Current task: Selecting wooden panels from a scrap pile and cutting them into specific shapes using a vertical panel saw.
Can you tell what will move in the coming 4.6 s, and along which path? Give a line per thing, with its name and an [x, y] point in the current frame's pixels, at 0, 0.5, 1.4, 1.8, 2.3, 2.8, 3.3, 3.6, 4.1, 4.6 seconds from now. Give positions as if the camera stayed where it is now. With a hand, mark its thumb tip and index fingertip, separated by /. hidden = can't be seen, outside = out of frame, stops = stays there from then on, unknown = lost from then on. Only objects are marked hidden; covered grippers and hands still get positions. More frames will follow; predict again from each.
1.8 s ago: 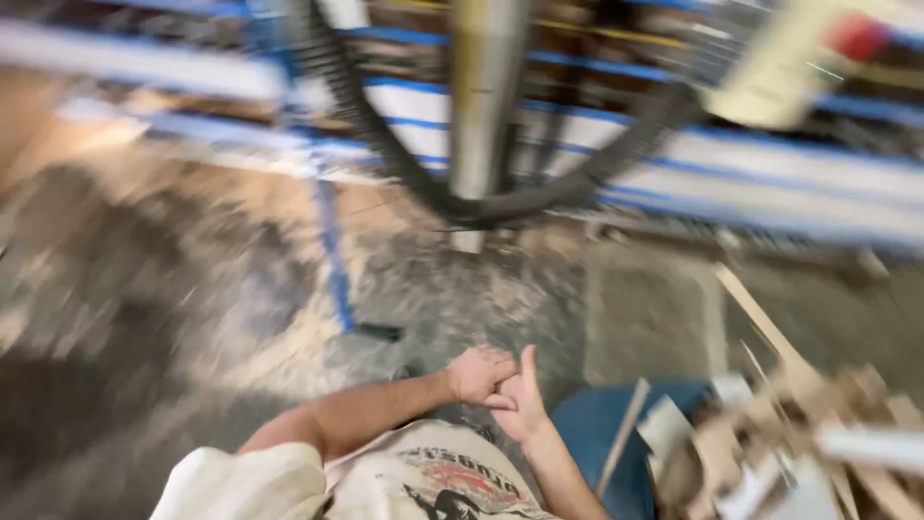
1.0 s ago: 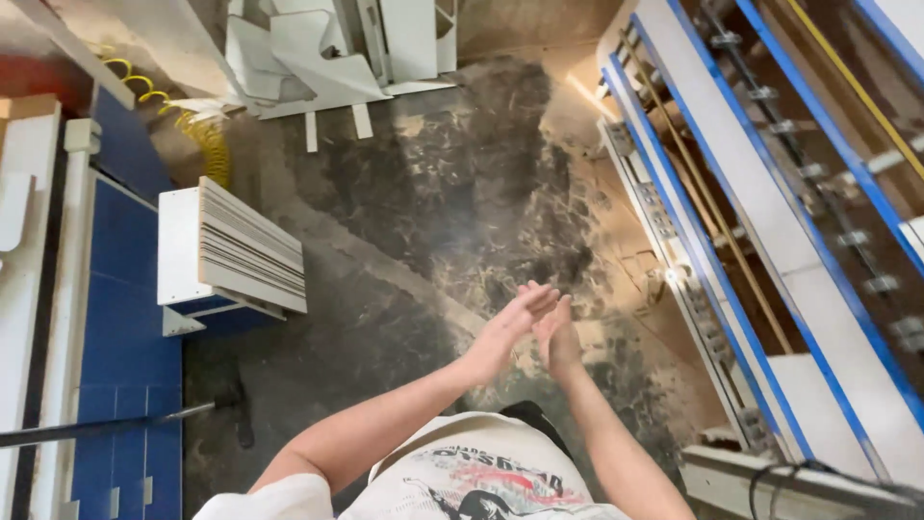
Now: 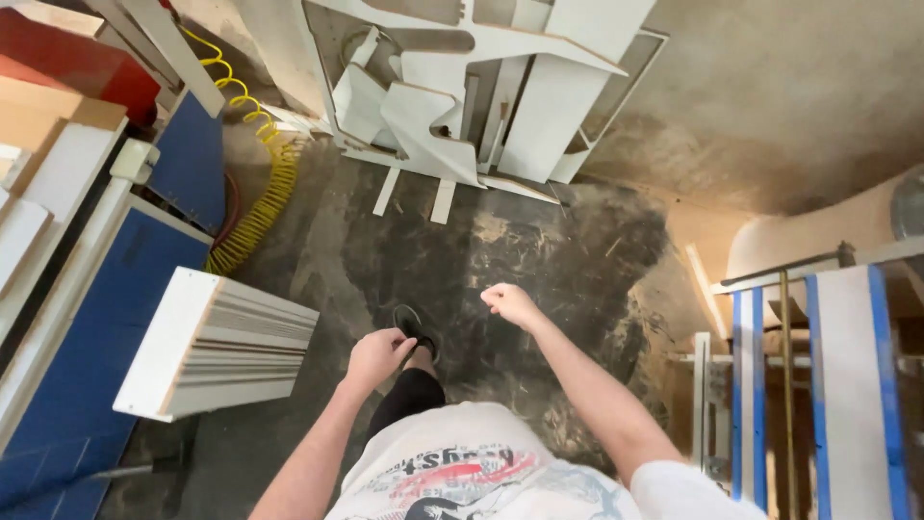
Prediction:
white notched wooden panel: [424, 133] [424, 133] [390, 144] [363, 183] [337, 333] outside outside outside outside outside
left hand: [413, 343]/[405, 349] [375, 184]/[373, 191] [382, 133]/[382, 140] [355, 148]/[320, 158] [351, 334]/[381, 361] outside outside outside outside outside
right hand: [483, 295]/[484, 295] [437, 141]/[448, 139] [415, 123]/[423, 124] [365, 136]/[366, 129] [289, 303]/[247, 302] outside outside outside outside outside

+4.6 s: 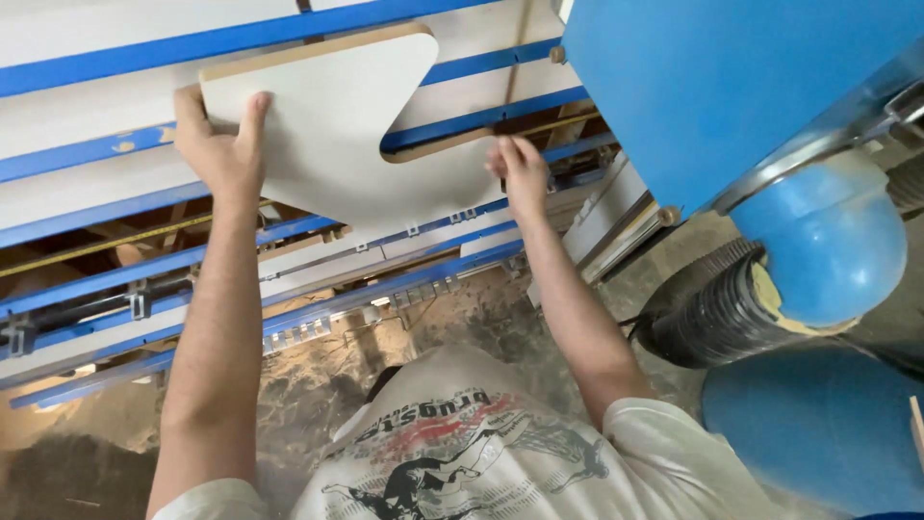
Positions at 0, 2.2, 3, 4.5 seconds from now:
white notched wooden panel: [344, 142] [365, 164] [363, 149] [325, 95]
blue panel saw head: [736, 94] [736, 94] [736, 94] [646, 203]
long blue saw lever: outside outside outside [693, 460]
left hand: [263, 95]/[221, 96] [312, 146]/[324, 205] [421, 340]/[403, 308] [361, 189]/[381, 166]
right hand: [504, 138]/[494, 143] outside unknown

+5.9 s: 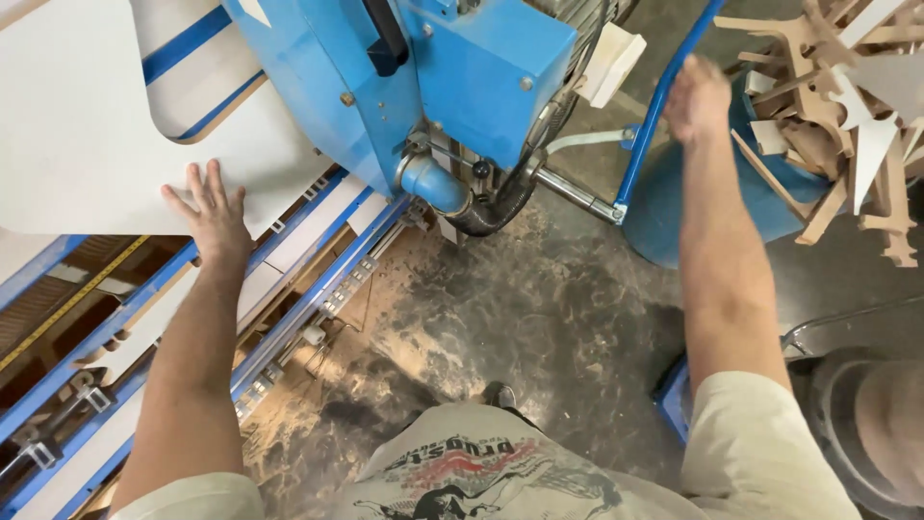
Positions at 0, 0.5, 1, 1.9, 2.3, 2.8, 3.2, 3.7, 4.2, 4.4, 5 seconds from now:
white notched wooden panel: [123, 156] [129, 154] [143, 156] [123, 152] [123, 156] [128, 160] [180, 182] [180, 182] [158, 167] [161, 164] [179, 247]
blue panel saw head: [419, 79] hidden hidden [418, 182] [432, 208] [443, 212] [442, 165] [443, 105] outside stops
long blue saw lever: [664, 87] hidden hidden [579, 197] [633, 295] [705, 286] [684, 182] [596, 256] [693, 245] stops
left hand: [233, 235]/[242, 188] [230, 237]/[247, 185] [243, 218]/[246, 189] [234, 222]/[238, 190] [235, 230]/[237, 191] [248, 236]/[232, 196] [321, 343]/[302, 357] [266, 371]/[235, 368] [7, 195]/outside [7, 148]/outside [24, 235]/outside

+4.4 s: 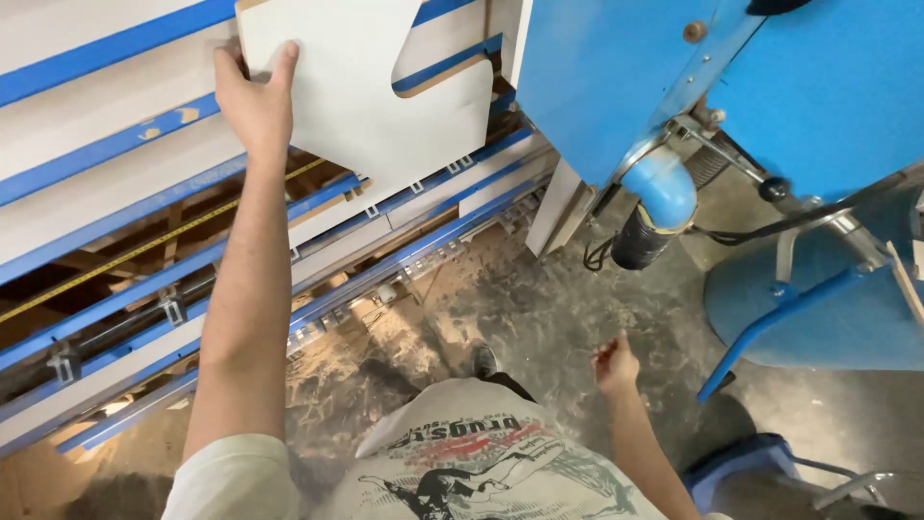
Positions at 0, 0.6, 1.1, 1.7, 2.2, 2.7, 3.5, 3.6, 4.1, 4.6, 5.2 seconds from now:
white notched wooden panel: [368, 101] [370, 179] [287, 504] outside [393, 240] [392, 98] [407, 88] stops
left hand: [290, 50]/[253, 61] [290, 128]/[245, 159] [116, 506]/[143, 447] outside [382, 402]/[350, 359] [365, 171]/[346, 155] [366, 141]/[351, 121] [365, 137]/[355, 118] [361, 140]/[349, 125] [362, 139]/[352, 124] [354, 125]/[343, 112]
right hand: [622, 333]/[610, 343] [525, 248]/[523, 260] [370, 406]/[379, 409] [343, 480]/[313, 480] [495, 311]/[462, 306] [449, 170]/[442, 195] [446, 165]/[441, 172] [449, 161]/[445, 168] [448, 160]/[443, 166] [456, 210]/[457, 213] [707, 338]/[719, 333]

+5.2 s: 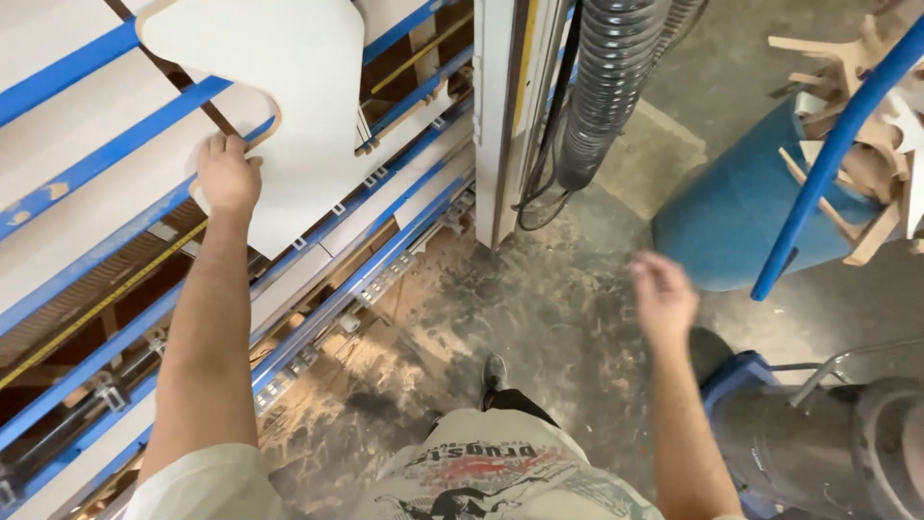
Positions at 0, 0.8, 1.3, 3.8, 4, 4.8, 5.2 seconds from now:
white notched wooden panel: [306, 108] [301, 106] [296, 102] [309, 93] [311, 90] [309, 102] [306, 105]
blue panel saw head: hidden hidden [521, 19] hidden hidden hidden [483, 142]
long blue saw lever: [837, 144] [805, 145] [777, 165] hidden hidden hidden [698, 106]
left hand: [257, 161]/[240, 149] [255, 154]/[238, 139] [286, 189]/[234, 133] [293, 173]/[244, 120] [296, 171]/[246, 118] [291, 177]/[242, 125] [289, 180]/[239, 130]
right hand: [639, 271]/[648, 263] [723, 246]/[741, 274] [683, 276]/[699, 305] unknown

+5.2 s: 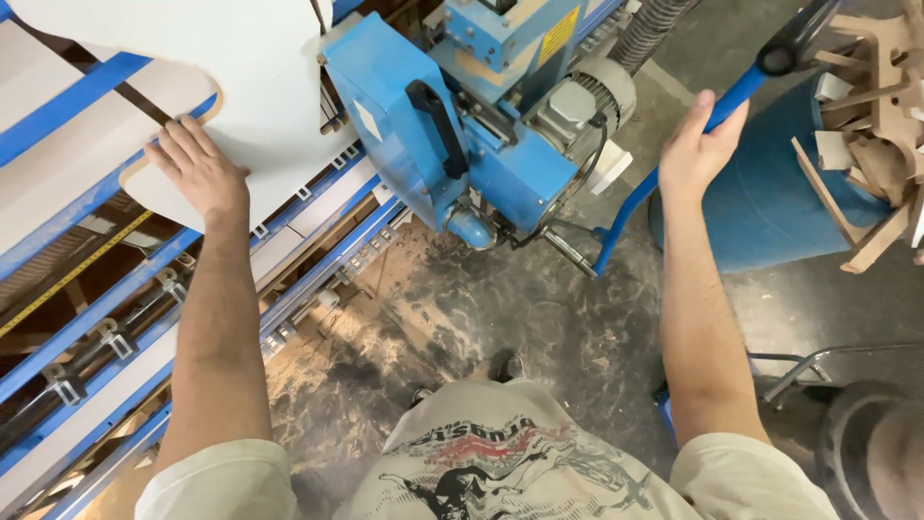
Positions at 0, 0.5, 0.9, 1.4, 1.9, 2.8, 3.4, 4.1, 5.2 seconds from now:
white notched wooden panel: [260, 84] [256, 82] [255, 82] [255, 76] [255, 83] [253, 68] [246, 103] [209, 83] [456, 335]
blue panel saw head: [459, 144] [460, 174] [468, 206] [486, 194] [491, 125] [525, 28] outside outside hidden
long blue saw lever: [707, 123] [617, 240] [684, 329] [769, 325] [773, 177] [686, 227] [810, 94] stops
left hand: [246, 170]/[179, 114] [244, 168]/[177, 113] [243, 164]/[175, 109] [243, 163]/[173, 108] [242, 171]/[171, 116] [244, 167]/[178, 110] [235, 112]/[200, 105] [242, 106]/[221, 106] [442, 332]/[459, 308]
right hand: [710, 94]/[703, 106] [617, 193]/[611, 234] [716, 303]/[681, 329] [818, 298]/[757, 327] [744, 172]/[737, 180] [681, 252]/[653, 269] outside outside outside/[530, 513]

